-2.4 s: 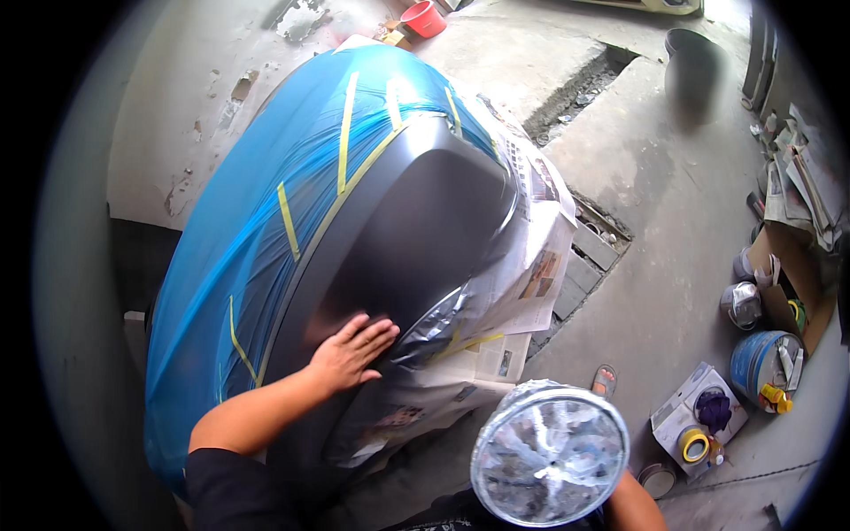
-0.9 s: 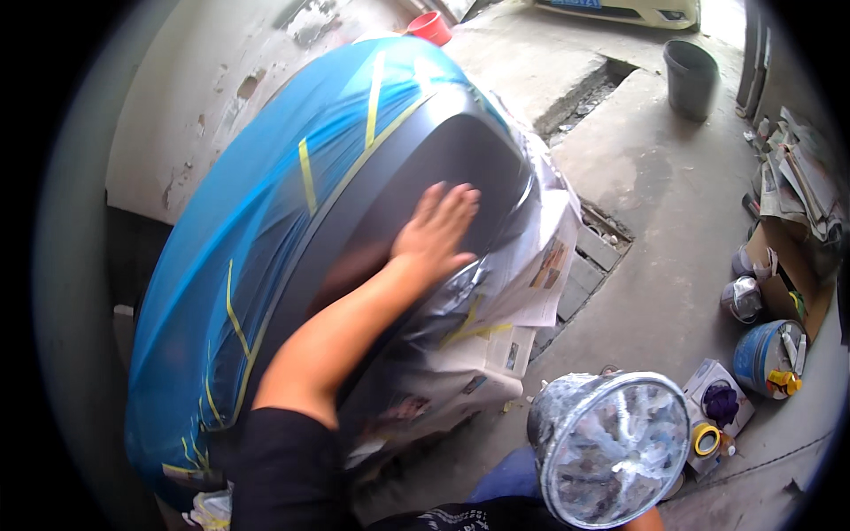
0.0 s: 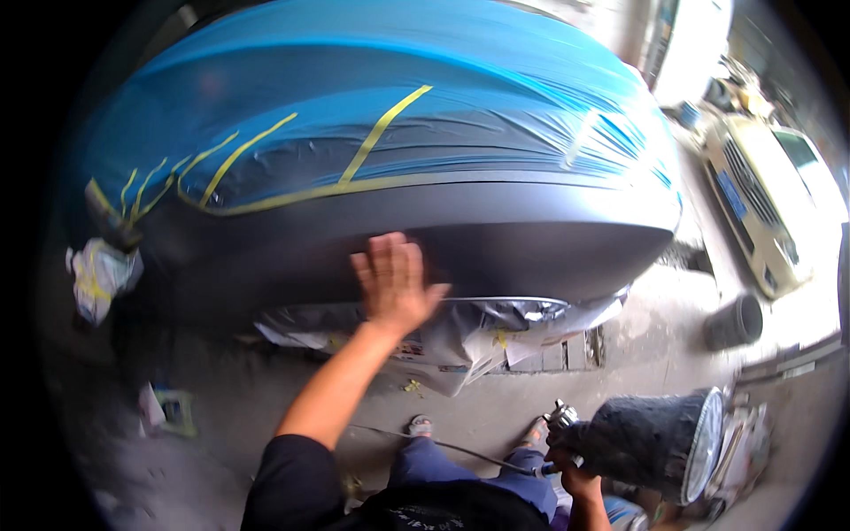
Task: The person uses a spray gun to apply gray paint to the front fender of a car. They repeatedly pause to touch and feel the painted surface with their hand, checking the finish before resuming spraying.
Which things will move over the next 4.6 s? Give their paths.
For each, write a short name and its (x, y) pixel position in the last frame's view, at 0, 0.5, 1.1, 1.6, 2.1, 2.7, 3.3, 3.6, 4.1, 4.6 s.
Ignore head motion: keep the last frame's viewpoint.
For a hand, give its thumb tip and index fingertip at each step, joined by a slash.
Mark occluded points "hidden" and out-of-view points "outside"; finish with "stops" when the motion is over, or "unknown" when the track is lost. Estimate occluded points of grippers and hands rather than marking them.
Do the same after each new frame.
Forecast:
paint spray gun with large gray cup: (631, 442) (703, 385) (704, 376) (720, 355) (670, 352) (618, 380) (573, 385) (495, 380) (432, 373) (425, 388)
left hand: (443, 285)/(410, 242) (388, 260)/(339, 244) (375, 261)/(326, 270) (444, 259)/(396, 282) (224, 279)/(228, 296) (213, 255)/(189, 247) (302, 246)/(275, 223) (186, 275)/(171, 274) (222, 271)/(205, 275) (267, 331)/(286, 322)
right hand: (557, 456)/(554, 448) (626, 425)/(620, 423) (632, 412)/(633, 402) (642, 418)/(644, 403) (620, 423)/(618, 408) (507, 421)/(511, 402) (484, 417)/(489, 398) (429, 423)/(436, 405) (390, 418)/(400, 403) (395, 417)/(404, 404)

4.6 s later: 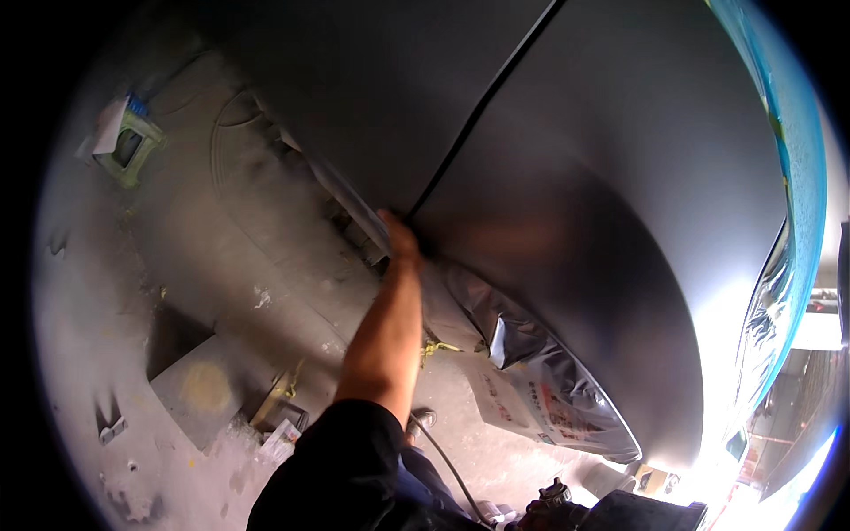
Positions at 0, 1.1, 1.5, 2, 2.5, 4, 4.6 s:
paint spray gun with large gray cup: (618, 514) outside (615, 521) (594, 509) (546, 519) (259, 379) (234, 329)
left hand: (383, 212)/(403, 214) (626, 324)/(555, 279) (684, 343)/(700, 274) (495, 47)/outside (512, 79)/outside (312, 22)/outside (360, 53)/(421, 22)
right hand: (538, 491)/(544, 480) (540, 502)/(545, 492) (540, 495)/(546, 485) (511, 500)/(515, 487) (409, 467)/(410, 460) (213, 289)/(231, 279) (191, 255)/(197, 253)

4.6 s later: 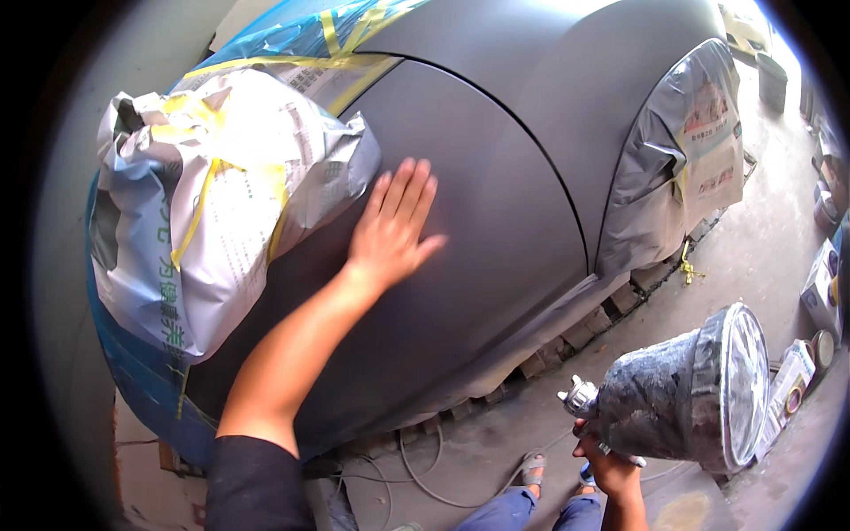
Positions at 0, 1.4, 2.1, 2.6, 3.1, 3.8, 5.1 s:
paint spray gun with large gray cup: (664, 397) (551, 470) (524, 485) (480, 517) (388, 484) (301, 472) (334, 489)
left hand: (439, 243)/(430, 177) (376, 287)/(345, 240) (291, 298)/(257, 257) (328, 268)/(294, 216) (239, 353)/(208, 347) (218, 348)/(199, 348) (202, 399)/(190, 405)
right hand: (581, 448)/(581, 439) (474, 479)/(478, 473) (446, 498)/(445, 503) (404, 497)/(417, 490) (364, 508)/(371, 501) (322, 504)/(337, 501) (343, 515)/(348, 517)

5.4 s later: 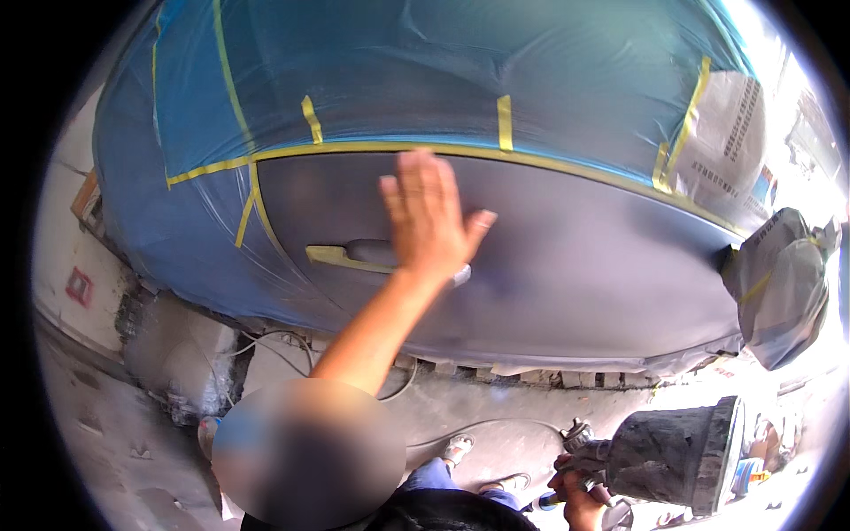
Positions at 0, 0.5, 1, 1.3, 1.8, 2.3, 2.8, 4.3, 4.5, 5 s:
paint spray gun with large gray cup: (653, 459) (683, 466) (681, 462) (656, 467) (607, 473) (617, 471) (604, 466) (585, 431) (588, 430) (619, 431)
left hand: (482, 217)/(432, 164) (425, 168)/(359, 177) (516, 290)/(468, 277) (439, 292)/(394, 273) (419, 292)/(389, 251) (422, 308)/(408, 270) (375, 319)/(344, 282) (463, 307)/(439, 279) (456, 281)/(401, 272) (508, 306)/(491, 281)
right hand: (557, 477)/(552, 482) (604, 487)/(604, 481) (627, 492)/(629, 485) (582, 495)/(581, 490) (524, 485)/(526, 480) (525, 484)/(527, 478) (509, 484)/(508, 480) (523, 433)/(523, 428) (532, 435)/(530, 429) (561, 441)/(557, 436)

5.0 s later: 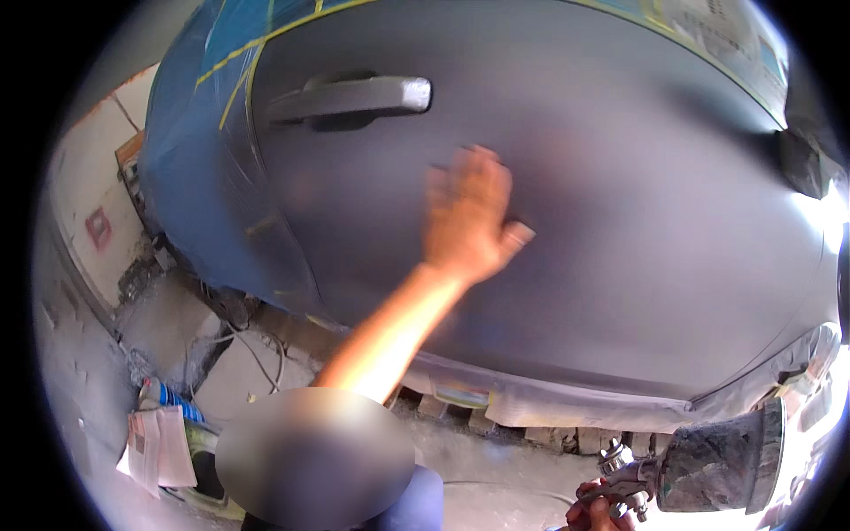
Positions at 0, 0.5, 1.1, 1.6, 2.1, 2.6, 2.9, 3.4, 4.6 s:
paint spray gun with large gray cup: (695, 469) (677, 452) (643, 454) (633, 458) (631, 464) (635, 467) (641, 485) (638, 500) (625, 513)
left hand: (520, 233)/(493, 168) (514, 244)/(484, 192) (346, 239)/(304, 235) (340, 259)/(305, 255) (347, 275)/(313, 272) (332, 290)/(310, 296) (338, 315)/(335, 320) (398, 319)/(357, 304) (499, 365)/(500, 326)
right hand: (593, 495)/(585, 490) (571, 481)/(565, 472) (546, 474)/(544, 465) (539, 483)/(540, 477) (539, 483)/(541, 479) (542, 494)/(544, 492) (547, 504)/(549, 498) (546, 509)/(548, 501) (544, 512)/(545, 508)

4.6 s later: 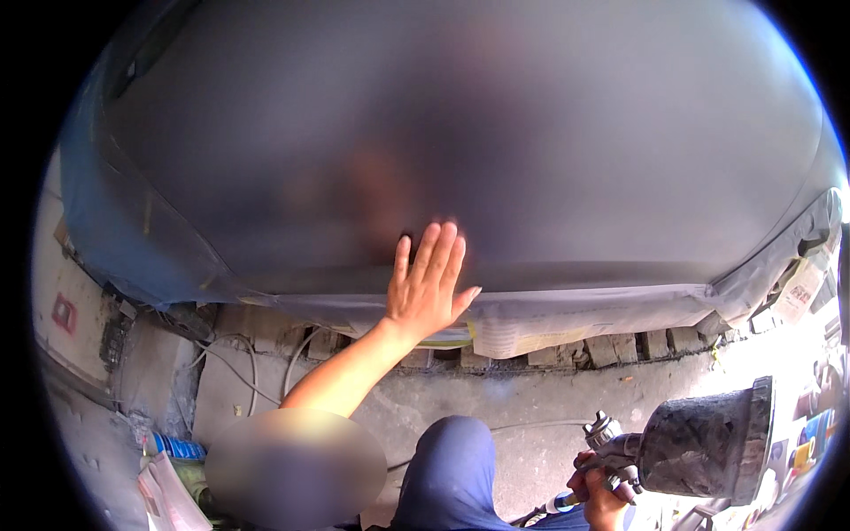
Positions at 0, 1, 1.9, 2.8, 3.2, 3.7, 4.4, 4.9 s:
paint spray gun with large gray cup: (684, 449) (668, 457) (661, 461) (664, 440) (669, 448) (679, 439) (739, 433) (752, 415)
left hand: (474, 288)/(458, 233) (453, 269)/(449, 217) (435, 265)/(419, 209) (557, 249)/(577, 194) (500, 112)/(464, 36) (548, 75)/(525, 1) (682, 73)/(679, 13) (671, 147)/(698, 101)
right hand: (583, 469)/(583, 460) (572, 477)/(575, 465) (568, 478)/(569, 464) (577, 464)/(579, 453) (577, 467)/(579, 459) (601, 448)/(601, 444) (670, 446)/(667, 437) (696, 428)/(692, 422)

